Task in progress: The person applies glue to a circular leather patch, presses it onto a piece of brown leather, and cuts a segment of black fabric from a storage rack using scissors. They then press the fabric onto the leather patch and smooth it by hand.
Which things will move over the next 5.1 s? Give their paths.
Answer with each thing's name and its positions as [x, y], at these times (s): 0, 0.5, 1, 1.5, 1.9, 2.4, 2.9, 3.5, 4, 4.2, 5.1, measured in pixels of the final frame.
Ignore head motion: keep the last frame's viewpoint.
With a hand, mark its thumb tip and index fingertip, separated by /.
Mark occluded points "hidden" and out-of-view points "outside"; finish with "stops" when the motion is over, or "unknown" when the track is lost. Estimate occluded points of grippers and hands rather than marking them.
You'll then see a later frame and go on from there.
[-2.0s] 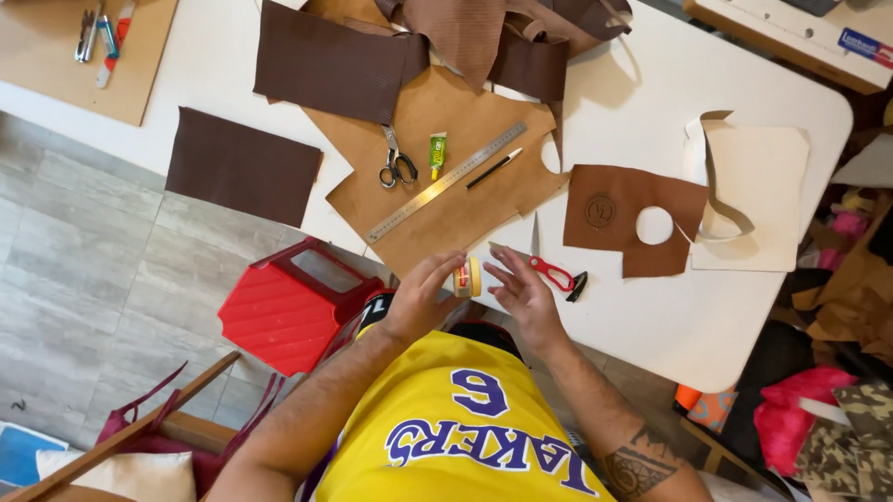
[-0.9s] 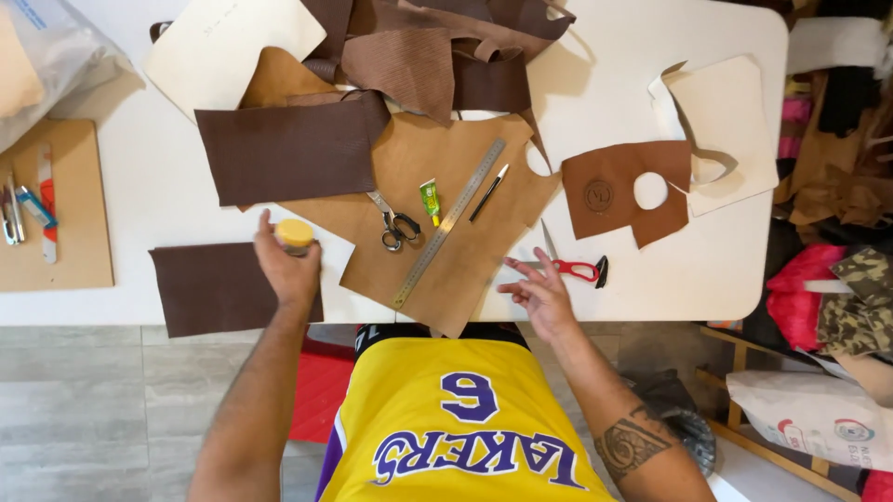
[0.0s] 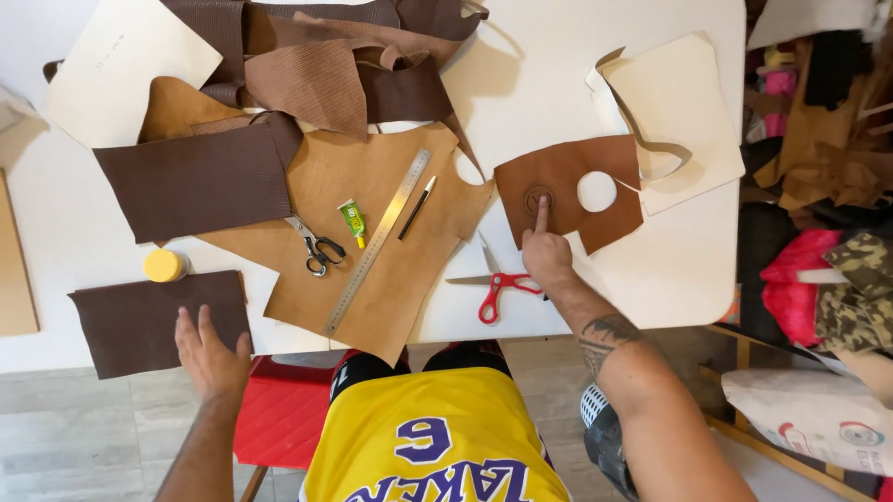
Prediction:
red-handled scissors: [498, 282] [498, 282] [498, 282] [498, 277] [504, 293] [654, 361] outside outside outside outside outside
left hand: [242, 337]/[203, 309] [339, 389]/[311, 365] [367, 406]/[345, 379] [387, 389]/[371, 360] [410, 344]/[406, 313] [689, 358]/[688, 353] outside outside outside outside outside
right hand: [537, 245]/[535, 248] [537, 257]/[538, 262] [537, 249]/[534, 251] [491, 310]/[511, 270] [513, 318]/[517, 284] [657, 394]/[681, 346] outside outside outside outside outside

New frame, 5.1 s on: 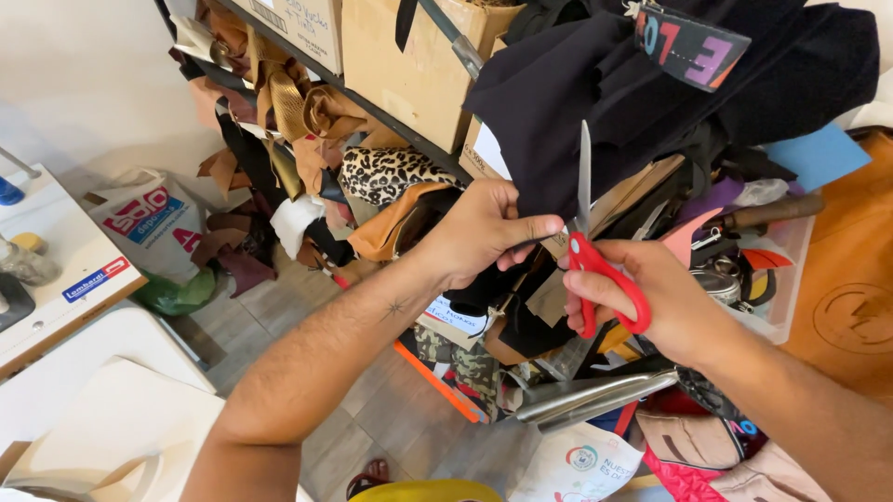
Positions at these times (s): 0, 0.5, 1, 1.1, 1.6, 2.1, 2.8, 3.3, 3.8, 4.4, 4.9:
red-handled scissors: [580, 245] [568, 252] [567, 252] [566, 254] [563, 243] [568, 226] [562, 207] [539, 154] [495, 183] outside outside
large black fabric: [628, 98] [597, 98] [595, 100] [593, 101] [599, 97] [595, 110] [606, 110] [584, 89] [542, 101] hidden hidden
small black fabric strip: hidden hidden hidden hidden hidden hidden hidden [511, 263] [452, 334] outside outside
left hand: [555, 230]/[543, 233] [546, 229]/[535, 228] [548, 235]/[539, 234] [547, 236]/[540, 235] [547, 240]/[536, 240] [538, 265]/[527, 265] [530, 295]/[512, 293] [516, 311]/[481, 308] [462, 372]/[425, 367] outside outside
right hand: [561, 279]/[559, 287] [542, 285]/[551, 305] [544, 284]/[553, 302] [542, 287]/[551, 304] [536, 275]/[544, 292] [547, 259]/[555, 278] [542, 240]/[564, 277] [520, 186]/[558, 228] [477, 234]/[483, 233] outside/[266, 501] outside

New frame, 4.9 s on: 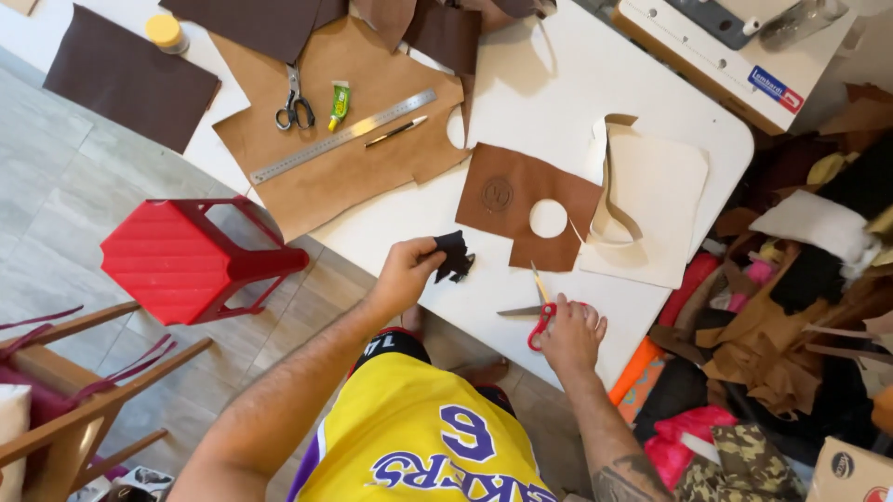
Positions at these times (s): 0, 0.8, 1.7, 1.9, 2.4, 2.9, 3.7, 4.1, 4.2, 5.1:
small black fabric strip: [451, 252] [500, 208] [509, 200] [508, 205] [491, 189] [499, 191] [485, 190] [479, 197] [481, 179] [510, 190]
left hand: [440, 257]/[443, 259] [483, 201]/[493, 197] [471, 209]/[470, 203] [475, 202]/[469, 196] [477, 194]/[475, 180] [478, 204]/[477, 178] stops
right hand: [538, 330]/[556, 295] [521, 274]/[522, 228] [512, 213]/[509, 204] [505, 215]/[503, 209] [494, 195]/[491, 191] [496, 195]/[495, 191] [487, 197]/[486, 192] [483, 196]/[483, 194] [486, 186]/[487, 183] [513, 192]/[512, 189]

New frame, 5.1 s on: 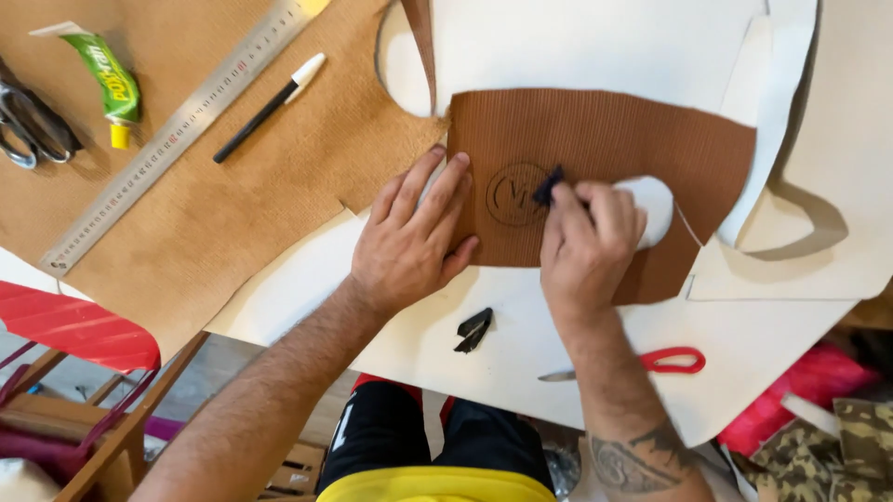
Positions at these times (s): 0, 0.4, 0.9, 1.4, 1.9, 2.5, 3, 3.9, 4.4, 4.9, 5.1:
small black fabric strip: [550, 185] [512, 201] [506, 156] [503, 164] [497, 162] [499, 161] [517, 164] [529, 158] [517, 184] [494, 200] [533, 179]
left hand: [480, 230]/[470, 171] [496, 241]/[486, 154] [490, 258]/[487, 154] [485, 258]/[482, 154] [492, 255]/[486, 149] [492, 251]/[493, 136] stops
right hand: [556, 188]/[553, 181] [512, 210]/[509, 200] [522, 166]/[519, 157] [518, 168]/[522, 175] [514, 171]/[516, 171] [513, 176]/[516, 177] [516, 176]/[514, 169] [531, 165]/[529, 161] [507, 192]/[506, 186] [500, 210]/[495, 193] [523, 200]/[525, 180]

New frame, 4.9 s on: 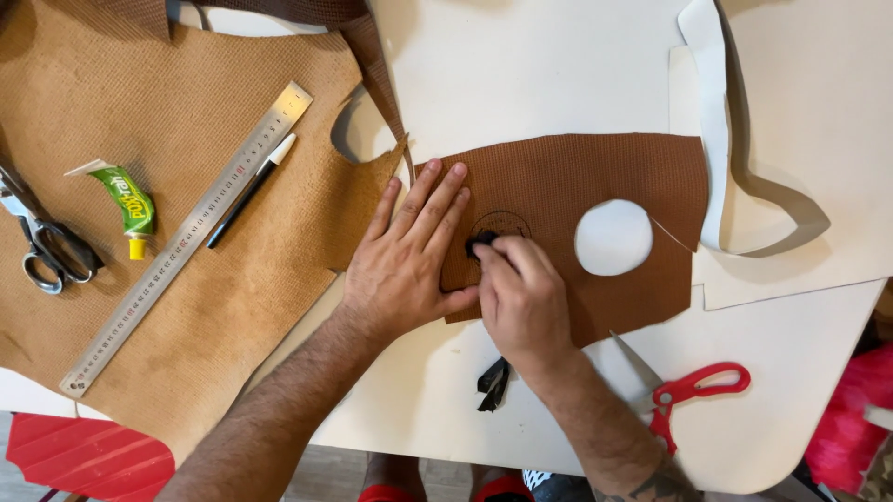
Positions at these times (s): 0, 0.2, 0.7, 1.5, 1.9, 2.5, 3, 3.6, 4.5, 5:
small black fabric strip: [481, 243] [514, 217] [474, 252] [517, 238] [476, 257] [542, 294] [531, 284] [517, 250] [498, 259] [498, 275]
left hand: [493, 286]/[466, 187] [494, 291]/[465, 185] [495, 297]/[465, 184] [498, 307]/[463, 184] [499, 310]/[463, 184] [492, 313]/[476, 257] [474, 308]/[481, 308] [468, 292]/[458, 286] [471, 294]/[465, 268] [489, 292]/[445, 218]
right hand: [488, 251]/[480, 236] [509, 238]/[506, 219] [482, 240]/[481, 236] [501, 226]/[512, 232] [481, 233]/[498, 250] [563, 284]/[582, 275] [527, 292]/[530, 277] [509, 240]/[524, 234] [495, 260]/[509, 254] [504, 255]/[504, 248]

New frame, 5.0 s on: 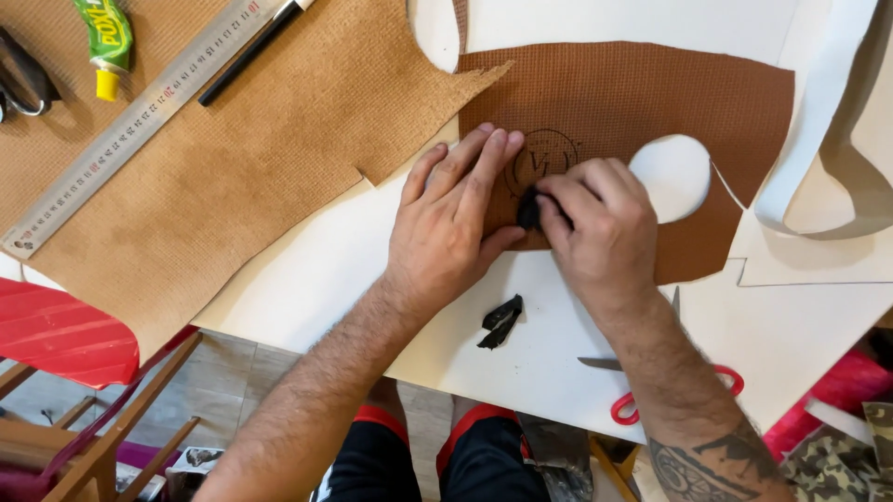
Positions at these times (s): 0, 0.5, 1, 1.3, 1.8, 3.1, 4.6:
brown leather piece with round logo and hole: [614, 142] [614, 142] [614, 142] [614, 142] [614, 142] [614, 142] [656, 161]
small black fabric strip: [534, 209] [532, 200] [558, 187] [549, 184] [501, 165] hidden [595, 409]
left hand: [518, 226]/[501, 127] [517, 215]/[509, 137] [520, 225]/[504, 135] [522, 223]/[499, 129] [527, 214]/[489, 127] [537, 215]/[482, 125] [557, 186]/[562, 185]
right hand: [546, 187]/[548, 179] [529, 190]/[538, 193] [552, 173]/[549, 176] [544, 167]/[544, 174] [522, 150]/[514, 157] [517, 151]/[511, 150] [603, 411]/[594, 407]

